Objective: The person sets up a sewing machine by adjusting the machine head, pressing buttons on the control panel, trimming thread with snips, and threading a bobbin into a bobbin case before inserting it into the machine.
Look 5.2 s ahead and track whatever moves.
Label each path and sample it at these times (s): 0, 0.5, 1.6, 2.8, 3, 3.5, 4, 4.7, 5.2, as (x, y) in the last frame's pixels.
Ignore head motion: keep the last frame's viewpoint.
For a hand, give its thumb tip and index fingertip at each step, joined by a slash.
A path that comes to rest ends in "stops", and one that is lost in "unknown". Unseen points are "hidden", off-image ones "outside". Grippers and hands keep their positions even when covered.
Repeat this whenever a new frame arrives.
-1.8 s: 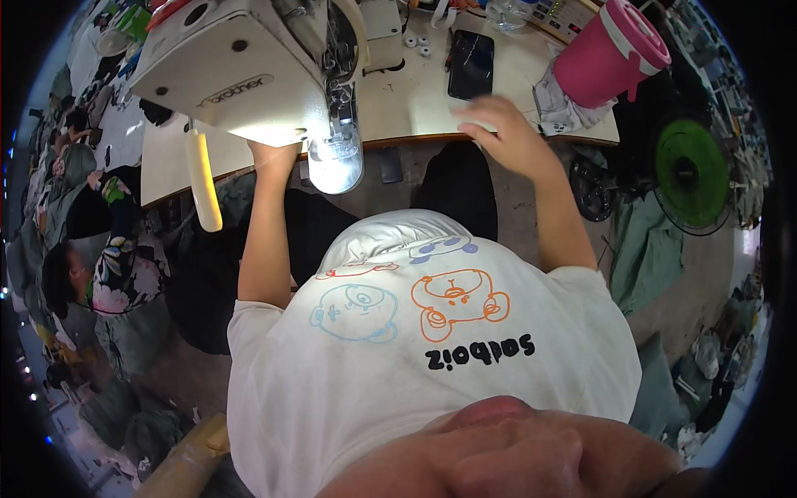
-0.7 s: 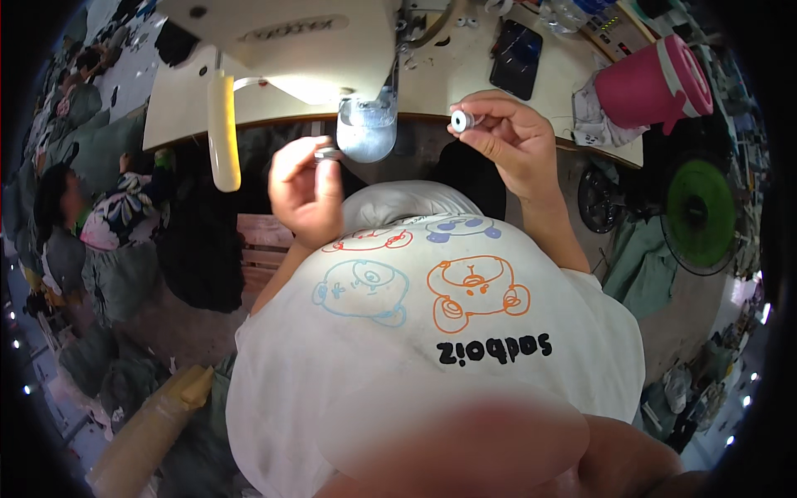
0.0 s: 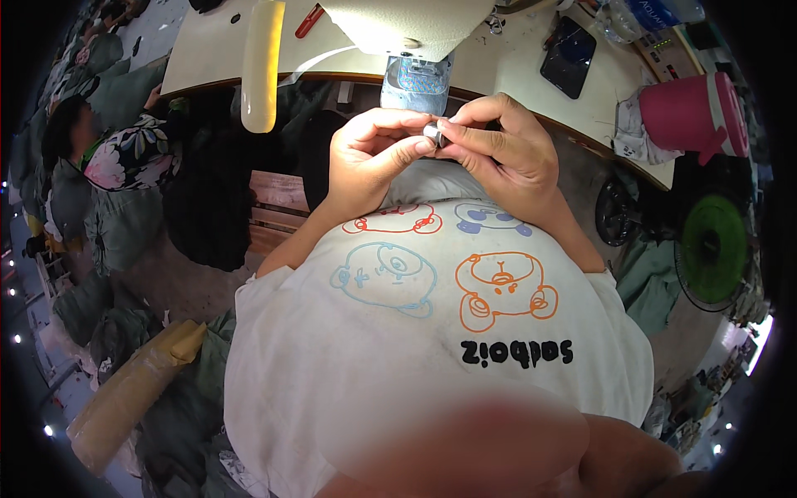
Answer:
small bobbin with pale thread: (437, 132) (427, 131) (452, 138) hidden hidden hidden hidden hidden hidden
silver metal bobbin case: (431, 136) (428, 136) (450, 137) (453, 125) (453, 123) (464, 121) (478, 123) (450, 138) (480, 115)
left hand: (420, 148)/(420, 121) (415, 151)/(409, 108) (426, 154)/(439, 147) (433, 152)/(429, 150) (429, 150)/(425, 148) (412, 127)/(415, 127) (313, 89)/(312, 84) (436, 151)/(443, 123) (268, 149)/(259, 106)
right hand: (447, 153)/(440, 127) (439, 161)/(436, 120) (458, 155)/(453, 125) (470, 135)/(457, 109) (476, 128)/(463, 102) (487, 120)/(466, 100) (499, 122)/(484, 103) (463, 147)/(456, 129) (494, 123)/(486, 99)

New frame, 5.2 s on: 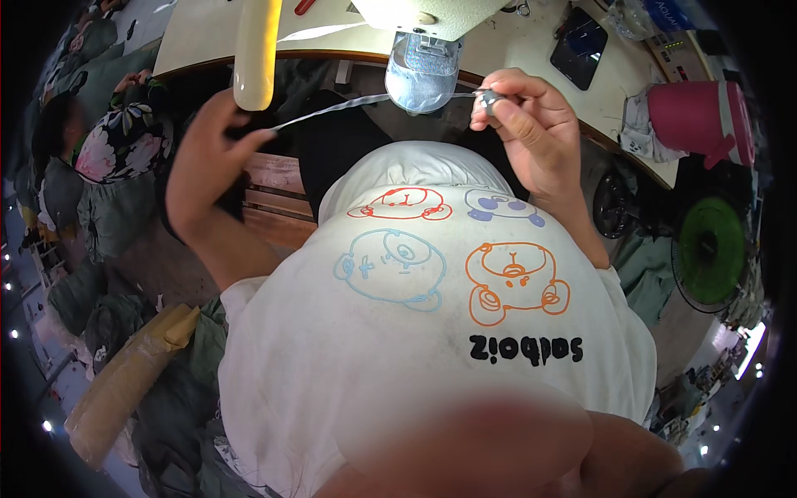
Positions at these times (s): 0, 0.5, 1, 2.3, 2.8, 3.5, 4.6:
silver metal bobbin case: (489, 101) (458, 110) (451, 120) (446, 117) (447, 112) (448, 104) (456, 95)
left hand: (262, 129)/(253, 84) (346, 193)/(376, 168) (413, 117)/(420, 109) (435, 126)/(442, 107) (454, 118)/(458, 117) (405, 99)/(411, 104) (422, 112)/(419, 106)
right hand: (504, 110)/(496, 84) (465, 126)/(455, 104) (461, 134)/(457, 111) (451, 113)/(446, 110) (466, 108)/(465, 114) (458, 114)/(451, 91) (469, 111)/(459, 82)

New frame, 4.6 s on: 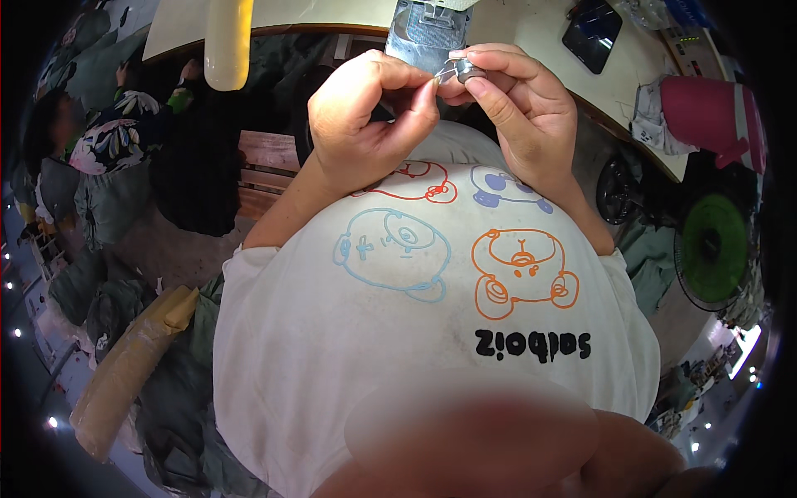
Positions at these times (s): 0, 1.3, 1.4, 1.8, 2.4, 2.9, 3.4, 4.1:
silver metal bobbin case: (464, 70) (460, 78) (461, 77) (458, 77) (457, 77) (456, 84) (461, 89) (487, 108)
left hand: (427, 88)/(424, 81) (433, 88)/(427, 86) (431, 86)/(427, 86) (431, 83)/(428, 85) (432, 79)/(431, 80) (422, 79)/(431, 69) (320, 40)/(345, 40) (242, 53)/(247, 48)
right hand: (479, 88)/(468, 56) (465, 98)/(467, 65) (466, 97)/(469, 66) (463, 96)/(466, 70) (467, 95)/(466, 72) (467, 93)/(464, 76) (464, 107)/(452, 84) (492, 123)/(476, 100)

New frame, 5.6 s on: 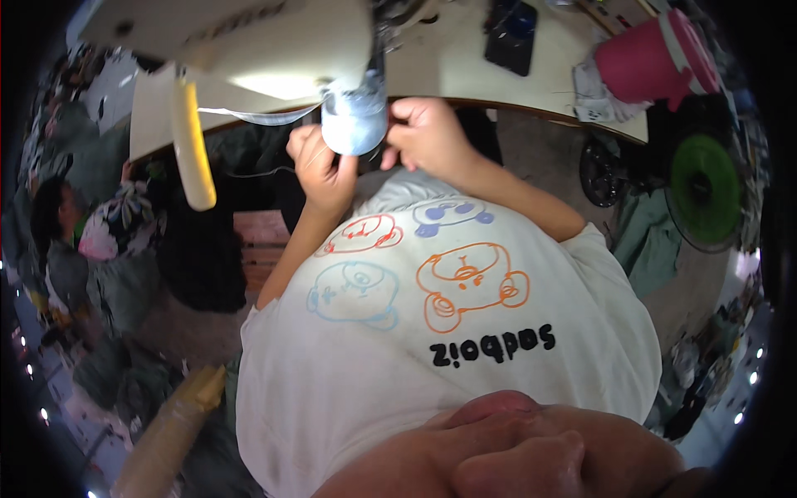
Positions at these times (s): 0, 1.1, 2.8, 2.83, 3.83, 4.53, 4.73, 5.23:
left hand: (353, 144)/(349, 134) (328, 138)/(323, 127) (312, 114)/(292, 102) (312, 114)/(292, 104) (325, 112)/(300, 90) (335, 113)/(305, 94) (343, 112)/(317, 90) (346, 159)/(330, 116)
right hand: (382, 130)/(371, 133) (365, 135)/(368, 132) (364, 121)/(378, 116) (362, 122)/(378, 116) (360, 114)/(378, 88) (361, 119)/(374, 89) (362, 120)/(375, 87) (374, 174)/(368, 111)

